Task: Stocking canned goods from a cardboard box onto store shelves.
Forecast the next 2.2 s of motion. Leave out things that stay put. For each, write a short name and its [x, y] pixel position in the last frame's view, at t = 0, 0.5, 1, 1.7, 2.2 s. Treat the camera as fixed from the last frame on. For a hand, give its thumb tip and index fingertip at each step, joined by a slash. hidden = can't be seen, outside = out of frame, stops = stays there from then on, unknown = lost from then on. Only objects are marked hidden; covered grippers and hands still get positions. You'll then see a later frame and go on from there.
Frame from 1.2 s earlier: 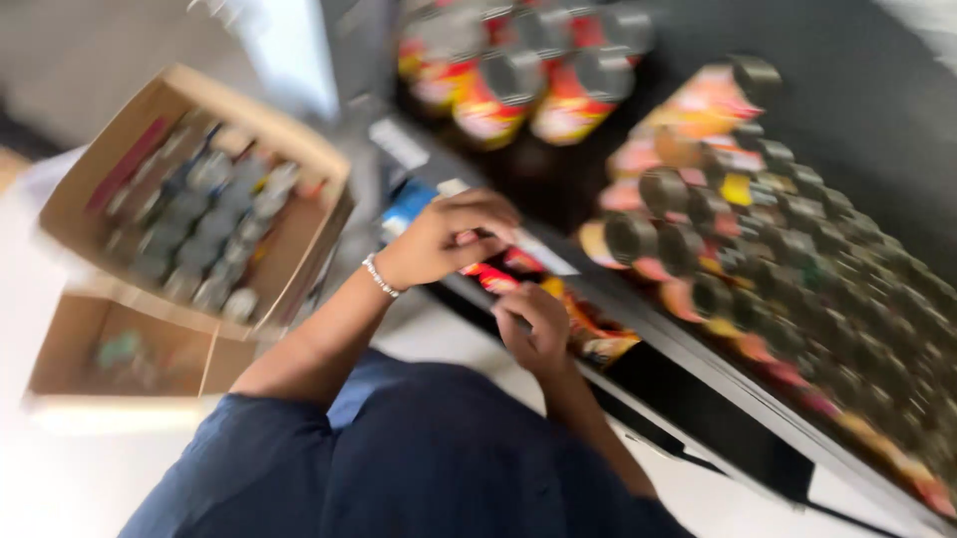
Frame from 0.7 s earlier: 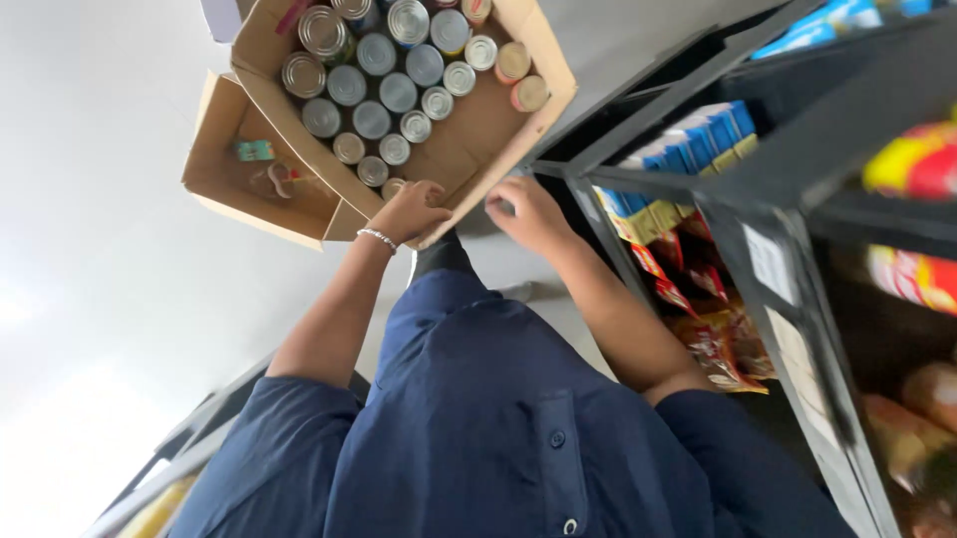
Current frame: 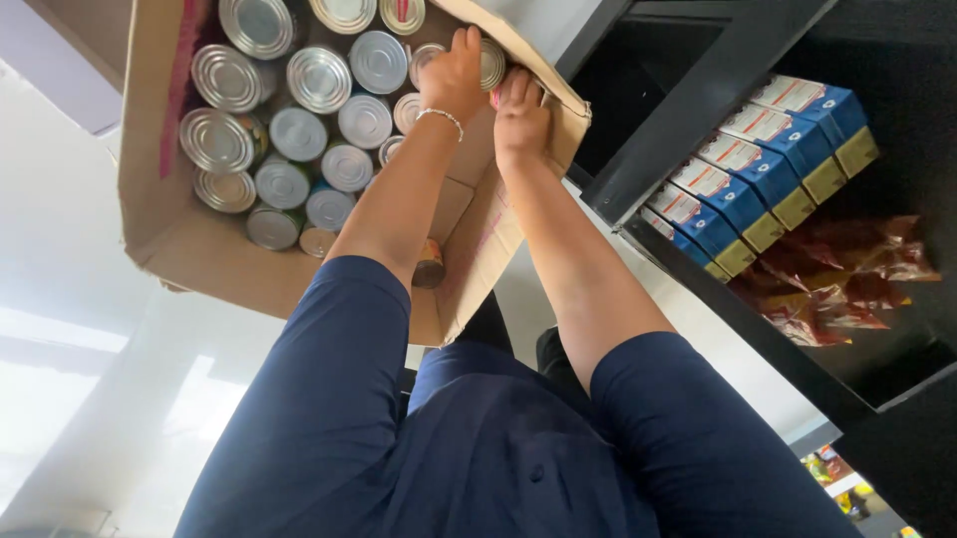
orange-pink Holiday can with yellow panel: [484, 64] [429, 131] [584, 523] outside outside
orange Holiday beef loaf can: [505, 97] [493, 104] [669, 471] outside outside
left hand: [477, 91]/[466, 32] [414, 129]/[402, 75] outside/[650, 413] outside outside
right hand: [513, 95]/[518, 64] [489, 130]/[524, 72] [726, 466]/[679, 354] outside/[862, 524] outside/[856, 521]

